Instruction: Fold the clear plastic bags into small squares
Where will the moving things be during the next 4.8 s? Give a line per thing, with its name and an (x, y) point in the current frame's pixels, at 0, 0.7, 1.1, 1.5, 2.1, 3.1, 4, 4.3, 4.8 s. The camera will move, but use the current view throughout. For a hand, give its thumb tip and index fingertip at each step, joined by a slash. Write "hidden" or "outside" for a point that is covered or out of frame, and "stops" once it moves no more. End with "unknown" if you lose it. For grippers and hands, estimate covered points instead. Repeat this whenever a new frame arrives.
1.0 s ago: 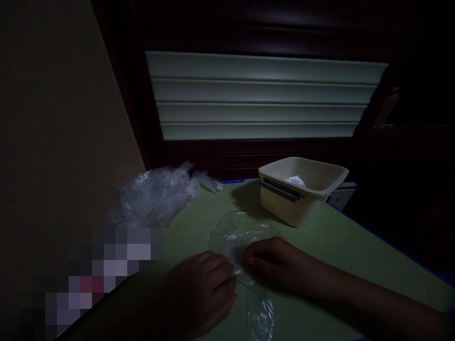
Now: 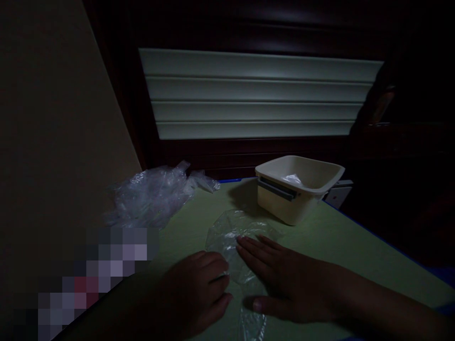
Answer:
clear plastic bag: (236, 252) (235, 254) (233, 253) (231, 244) (229, 243) (227, 244) (227, 258) (228, 260) (234, 280)
left hand: (230, 292)/(231, 291) (225, 296)/(226, 299) (225, 293)/(224, 299) (225, 294)/(227, 298) (228, 296)/(227, 299) (216, 263)/(214, 271) (212, 260)/(211, 264) (212, 260)/(214, 256) (217, 267)/(219, 254)
right hand: (252, 316)/(237, 250) (260, 306)/(246, 299) (250, 283)/(247, 294) (248, 271)/(247, 276) (240, 267)/(242, 264) unknown

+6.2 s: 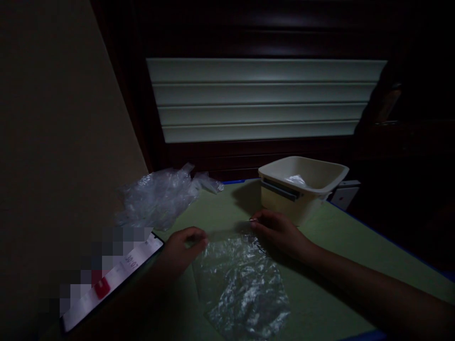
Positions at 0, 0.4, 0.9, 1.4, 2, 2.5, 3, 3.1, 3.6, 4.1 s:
clear plastic bag: (240, 280) (242, 281) (244, 282) (245, 281) (244, 292) (246, 285) (246, 282) (246, 282) (245, 274) (242, 271)
left hand: (206, 239)/(206, 241) (204, 244)/(205, 246) (199, 249)/(208, 254) (195, 251)/(201, 260) (196, 253)/(202, 259) (197, 252)/(197, 262) (194, 253)/(197, 263) (195, 253)/(197, 263) (207, 245)/(210, 235) (206, 245)/(206, 251)
right hand: (251, 225)/(251, 225) (251, 236)/(254, 237) (258, 237)/(253, 240) unknown

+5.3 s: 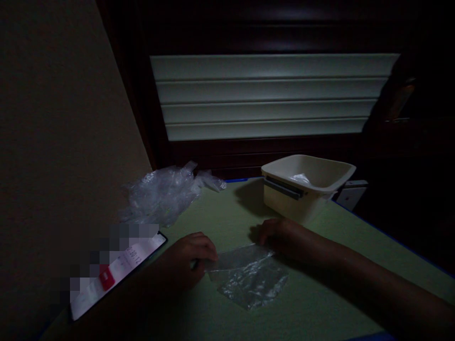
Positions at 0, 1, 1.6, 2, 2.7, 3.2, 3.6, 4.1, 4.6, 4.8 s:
clear plastic bag: (246, 273) (245, 268) (247, 258) (251, 258) (241, 253) (239, 253) (242, 259) (235, 266) (240, 257) (230, 259)
left hand: (203, 261)/(219, 266) (206, 260)/(217, 268) (206, 259)/(218, 269) (204, 255)/(215, 266) (214, 256)/(214, 251) (210, 255)/(213, 254) (213, 257)/(219, 267) (220, 261)/(217, 269) (205, 272)/(220, 276) (201, 284)/(222, 280)
right hand: (266, 243)/(260, 250) (241, 251)/(231, 249) (275, 243)/(262, 241) (270, 231)/(265, 233) (260, 229)/(259, 229) (262, 249)/(256, 241) (281, 247)/(255, 241) (260, 329)/(240, 263) (261, 294)/(244, 247) (238, 294)/(226, 244)

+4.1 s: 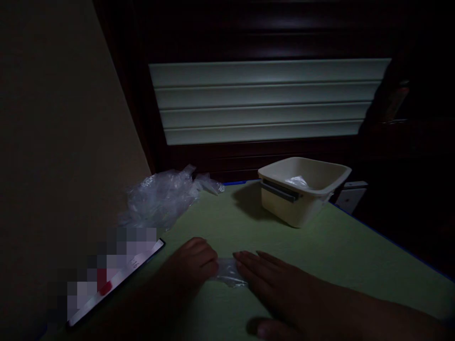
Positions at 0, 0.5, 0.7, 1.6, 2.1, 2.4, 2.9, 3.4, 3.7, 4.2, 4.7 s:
clear plastic bag: (232, 270) (237, 261) (228, 263) (247, 260) (229, 263) (231, 269) (231, 267) (231, 260) (229, 256) (229, 258) (228, 251)
left hand: (218, 265)/(214, 273) (202, 276)/(217, 280) (198, 288)/(219, 285) (202, 286)/(222, 285) (216, 307)/(229, 297) (209, 285)/(224, 280) (215, 275)/(227, 276) (219, 275)/(229, 270) (219, 268)/(225, 274) (224, 276)/(225, 284) (221, 264)/(215, 282)
right hand: (256, 334)/(237, 266) (257, 299)/(242, 250) (234, 298)/(223, 248) (282, 272)/(272, 239) (244, 269)/(233, 266) (239, 260)/(224, 260) (243, 266)/(234, 273) (248, 266)/(233, 267) (247, 279)/(233, 267) (244, 282)/(235, 279) (238, 268)/(232, 255)

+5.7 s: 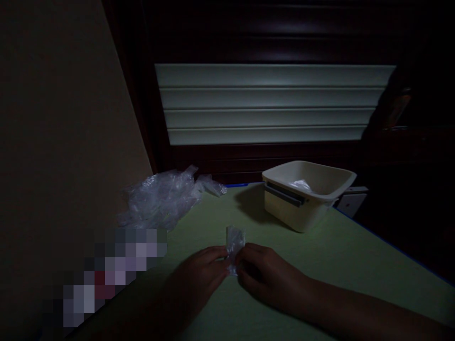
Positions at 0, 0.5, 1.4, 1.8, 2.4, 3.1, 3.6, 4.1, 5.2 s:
clear plastic bag: (235, 249) (232, 249) (233, 250) (230, 255) (231, 257) (225, 273) (222, 276) (217, 274) (221, 249)
left hand: (229, 269)/(242, 264) (223, 267)/(232, 264) (222, 279)/(234, 258) (220, 268)/(228, 264) (220, 264)/(226, 267) (214, 260)/(226, 244) (217, 264)/(211, 274) (219, 257)/(210, 264) (221, 248)/(218, 248)
right hand: (243, 273)/(234, 275) (245, 272)/(231, 263) (243, 261)/(234, 267) (241, 275)/(234, 266) (238, 270)/(238, 275) (236, 270)/(233, 272) (234, 276)/(235, 280) (221, 268)/(218, 252) (227, 247)/(233, 249)

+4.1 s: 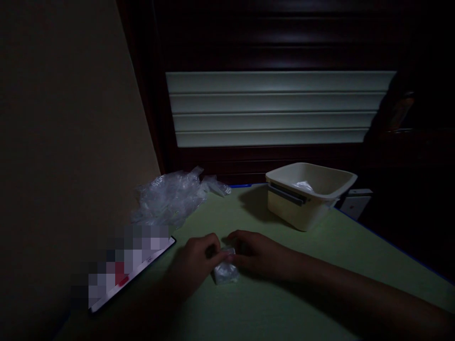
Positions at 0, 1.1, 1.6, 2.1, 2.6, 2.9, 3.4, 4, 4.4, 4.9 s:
clear plastic bag: (225, 266) (229, 243) (233, 252) (230, 243) (239, 232) (291, 170) hidden hidden hidden hidden
left hand: (227, 251)/(218, 257) (229, 242)/(225, 243) (233, 248)/(228, 249) (228, 248)/(222, 257) (226, 247)/(225, 249) (219, 252)/(228, 253) (220, 252)/(228, 251) (219, 253)/(226, 247) (219, 254)/(222, 241) (220, 254)/(223, 242)
right hand: (229, 260)/(225, 247) (236, 240)/(241, 243) (236, 242)/(239, 246) (236, 235)/(235, 240) (244, 224)/(244, 228) (297, 170)/(294, 170) (295, 181)/(293, 178) (286, 169)/(286, 164) (241, 170)/(240, 169) unknown

